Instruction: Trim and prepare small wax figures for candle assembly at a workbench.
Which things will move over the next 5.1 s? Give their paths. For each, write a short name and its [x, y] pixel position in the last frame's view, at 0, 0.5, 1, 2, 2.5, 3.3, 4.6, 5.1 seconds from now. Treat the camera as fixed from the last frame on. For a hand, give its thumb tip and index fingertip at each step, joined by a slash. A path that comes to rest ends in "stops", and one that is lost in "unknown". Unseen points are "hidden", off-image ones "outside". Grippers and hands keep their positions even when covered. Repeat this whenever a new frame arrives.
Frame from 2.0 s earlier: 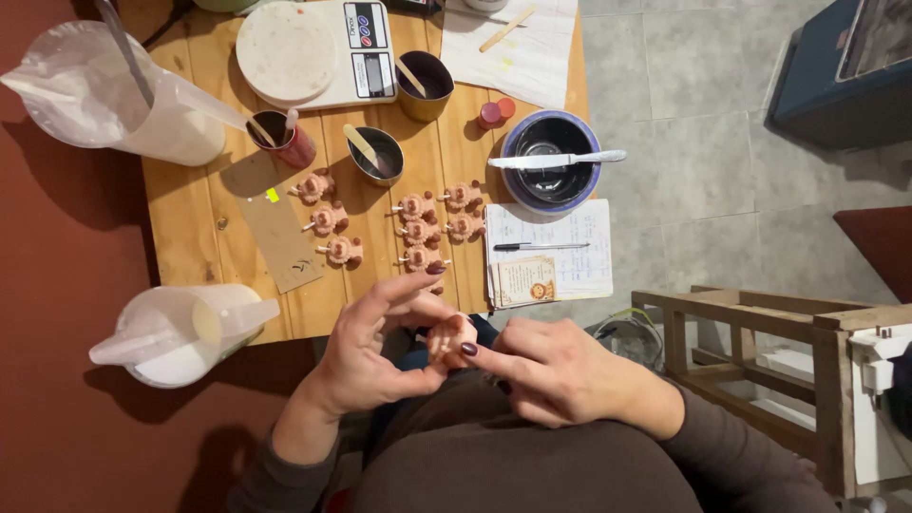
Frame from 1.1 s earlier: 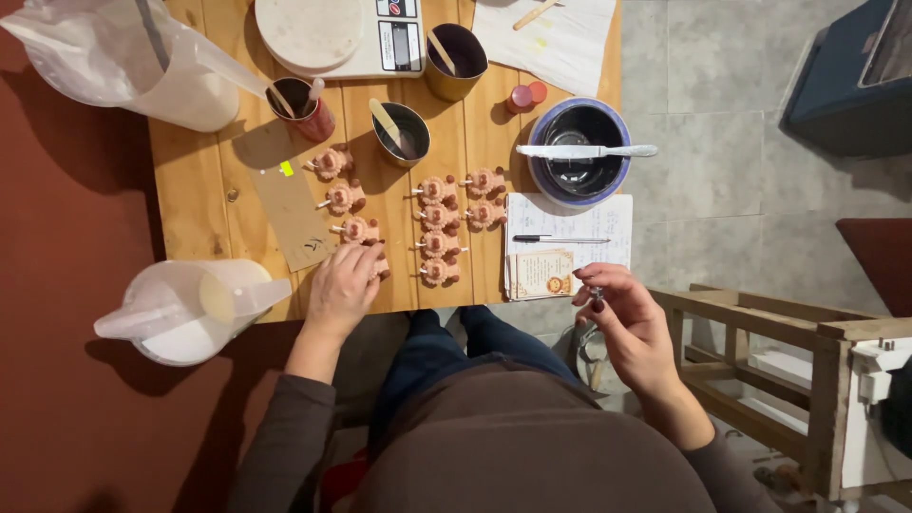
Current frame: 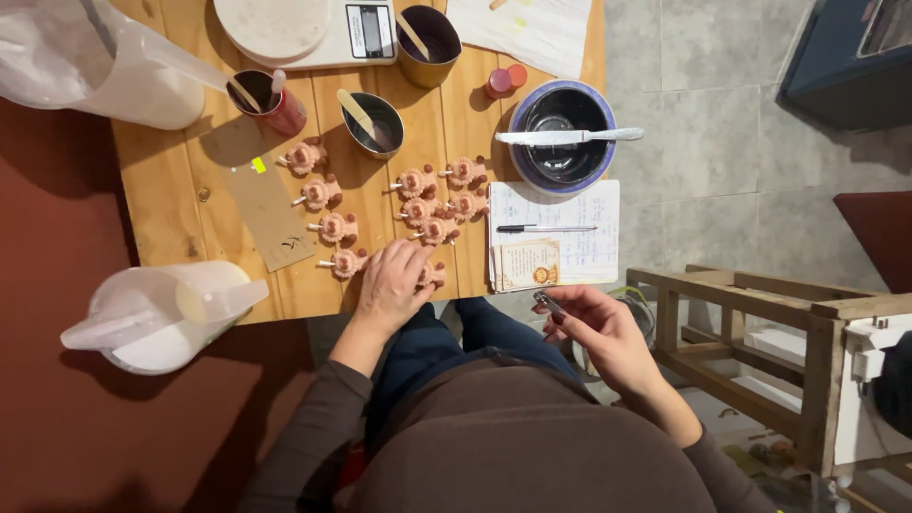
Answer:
pink wax lion figure: [430, 275] [432, 273] [588, 311] [627, 280] [601, 288] [621, 312] [627, 352] [634, 354]
metal nail clipper: [549, 302] [561, 292] [748, 339] [728, 379] [705, 383] [699, 256] [734, 351] [748, 367]
left hand: [431, 285]/[430, 247] [441, 285]/[437, 241] [569, 351]/[590, 163] [612, 327]/[648, 105] [605, 318]/[642, 123] [603, 354]/[660, 117] [608, 394]/[699, 158] [610, 395]/[705, 158]
right hand: [562, 315]/[546, 295] [573, 308]/[559, 291] [765, 356]/[721, 319] [737, 389]/[734, 344] [717, 399]/[717, 356] [725, 275]/[694, 245] [749, 365]/[830, 326] [751, 384]/[845, 348]

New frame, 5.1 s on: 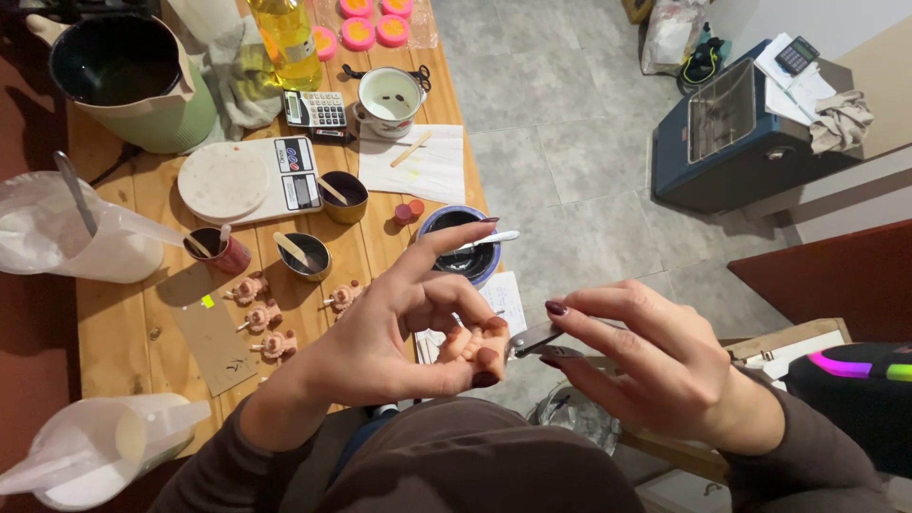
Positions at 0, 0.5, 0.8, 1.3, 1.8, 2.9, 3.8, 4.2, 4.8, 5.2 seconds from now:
metal nail clipper: [536, 339] [535, 343] [530, 347] [528, 354] [531, 354] [528, 348] [529, 354] stops
right hand: [553, 355]/[561, 310] [566, 351]/[559, 310] [573, 350]/[557, 315] [561, 356]/[559, 329] [564, 364]/[559, 322] [563, 363]/[554, 314] [565, 357]/[557, 325] [567, 363]/[557, 317] [564, 357]/[556, 337] [563, 360]/[563, 346]

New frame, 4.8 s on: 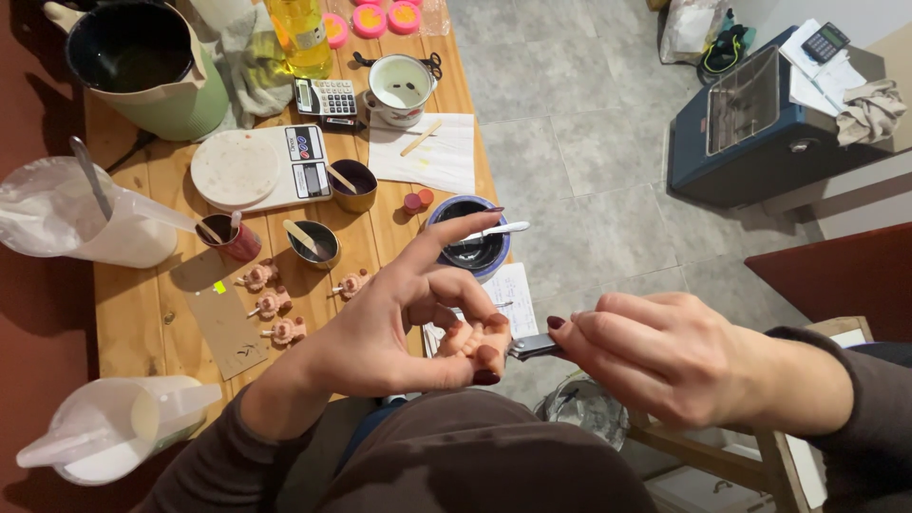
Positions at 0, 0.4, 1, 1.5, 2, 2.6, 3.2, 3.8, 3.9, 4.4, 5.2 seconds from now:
pink wax lion figure: [476, 346] [476, 344] [477, 346] [478, 351] [498, 357] [513, 324] [515, 328] [489, 357] [488, 362] [490, 387] [486, 384]
metal nail clipper: [536, 346] [535, 345] [534, 347] [537, 343] [577, 347] [550, 340] [556, 336] [660, 449] [675, 410] [565, 375] [559, 379]
left hand: [467, 372]/[492, 224] [471, 370]/[494, 224] [469, 371]/[495, 222] [473, 375]/[495, 219] [495, 366]/[509, 286] [507, 377]/[529, 346] [501, 366]/[532, 355] [497, 389]/[478, 225] [494, 399]/[473, 238] [490, 428]/[514, 259] [491, 418]/[505, 248]
right hand: [569, 347]/[561, 325] [568, 350]/[568, 335] [569, 359]/[561, 319] [571, 356]/[566, 308] [587, 367]/[592, 317] [564, 368]/[569, 324] [567, 362]/[572, 316] [634, 409]/[639, 398] [638, 404]/[664, 359] [599, 381]/[595, 331] [600, 383]/[598, 338]

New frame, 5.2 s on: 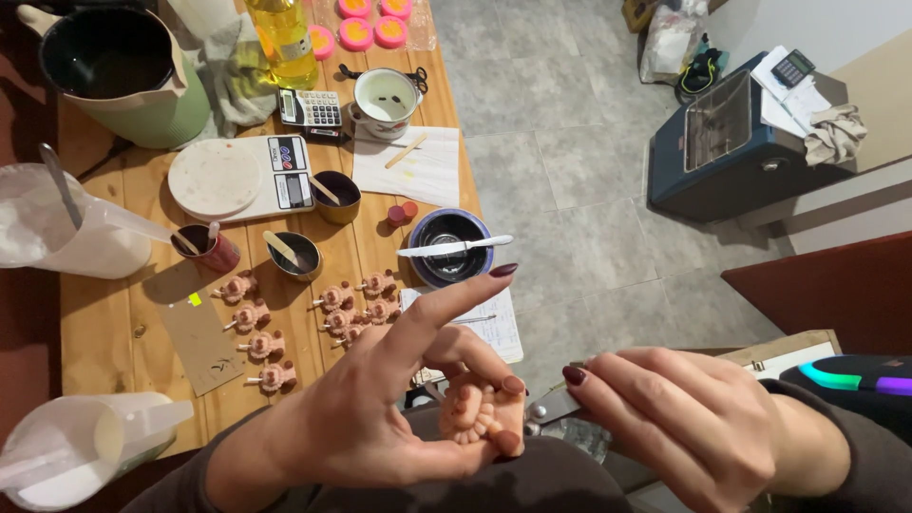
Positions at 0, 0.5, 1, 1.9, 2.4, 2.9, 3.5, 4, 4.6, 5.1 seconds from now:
pink wax lion figure: [482, 413] [481, 417] [477, 414] [476, 410] [478, 408] [479, 418] [511, 376] [519, 378] [517, 375] [512, 372]
metal nail clipper: [553, 408] [552, 414] [547, 409] [546, 411] [547, 410] [550, 416] [555, 387] [547, 381] [543, 374] [539, 373]
left hand: [485, 447]/[502, 278] [487, 450]/[501, 279] [478, 449]/[496, 273] [477, 443]/[499, 270] [480, 441]/[498, 269] [478, 455]/[500, 276] [492, 410]/[515, 387] [512, 403]/[549, 409] [512, 404]/[550, 399] [506, 399]/[539, 390]
right hand: [593, 411]/[591, 368] [587, 416]/[584, 380] [570, 405]/[580, 366] [586, 410]/[585, 376] [591, 407]/[585, 372] [585, 404]/[583, 375] [572, 413]/[567, 375] [561, 408]/[557, 365] [562, 405]/[559, 361] [556, 385]/[557, 366]

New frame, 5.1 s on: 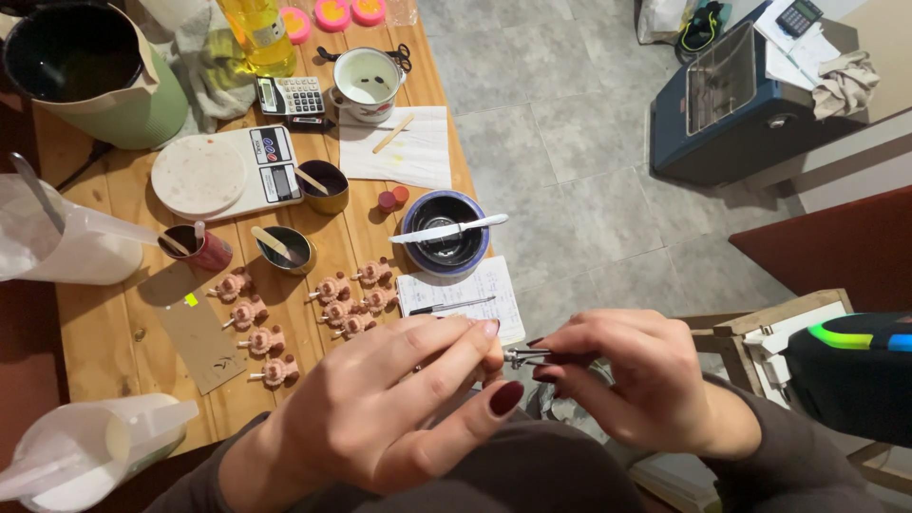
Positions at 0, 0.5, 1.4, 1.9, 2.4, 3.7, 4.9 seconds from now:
pink wax lion figure: [490, 365] [489, 372] [488, 373] [467, 374] [466, 375] [459, 381] [461, 384]
left hand: [488, 392]/[516, 385] [482, 388]/[485, 357] [481, 391]/[480, 359] [479, 379]/[469, 314] [481, 378]/[466, 315] [475, 393]/[452, 288] [476, 395]/[454, 306]
right hand: [549, 368]/[548, 348] [541, 364]/[527, 334] [539, 366]/[548, 343] [536, 367]/[541, 325] [539, 364]/[544, 317] [539, 374]/[548, 332] [559, 352]/[560, 330]

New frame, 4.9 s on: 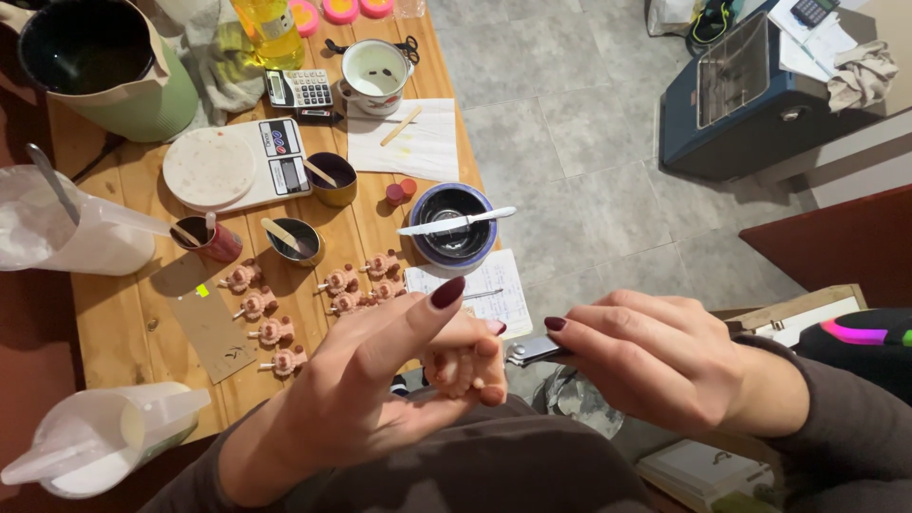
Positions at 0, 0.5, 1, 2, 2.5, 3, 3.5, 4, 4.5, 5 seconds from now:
pink wax lion figure: [467, 369] [418, 342] [354, 368] [336, 363] [336, 363] [336, 363] [336, 363] [336, 363] [336, 363] hidden
pink wax lion figure: [342, 281] [342, 281] [342, 281] [342, 281] [342, 281] [342, 281] [342, 281] [348, 287] [392, 311] [401, 359]
metal nail clipper: [534, 351] [583, 316] [527, 309] [486, 243] [486, 233] [511, 242] [490, 295] [478, 320] [497, 274] [470, 330]
left hand: [482, 382]/[461, 289] [429, 356]/[397, 279] [355, 377]/[355, 335] [450, 262]/[452, 244] [464, 248]/[463, 241] [467, 260]/[470, 242] [364, 304]/[342, 275] [364, 299]/[345, 274] [384, 320]/[389, 272] [398, 362]/[400, 281]
right hand: [566, 340]/[567, 318] [603, 319]/[615, 291] [539, 314]/[543, 300] [494, 256]/[498, 241] [496, 247]/[496, 230] [511, 256]/[522, 239] [494, 307]/[499, 291] [480, 335]/[484, 318] [504, 286]/[486, 277] [482, 348]/[458, 322]

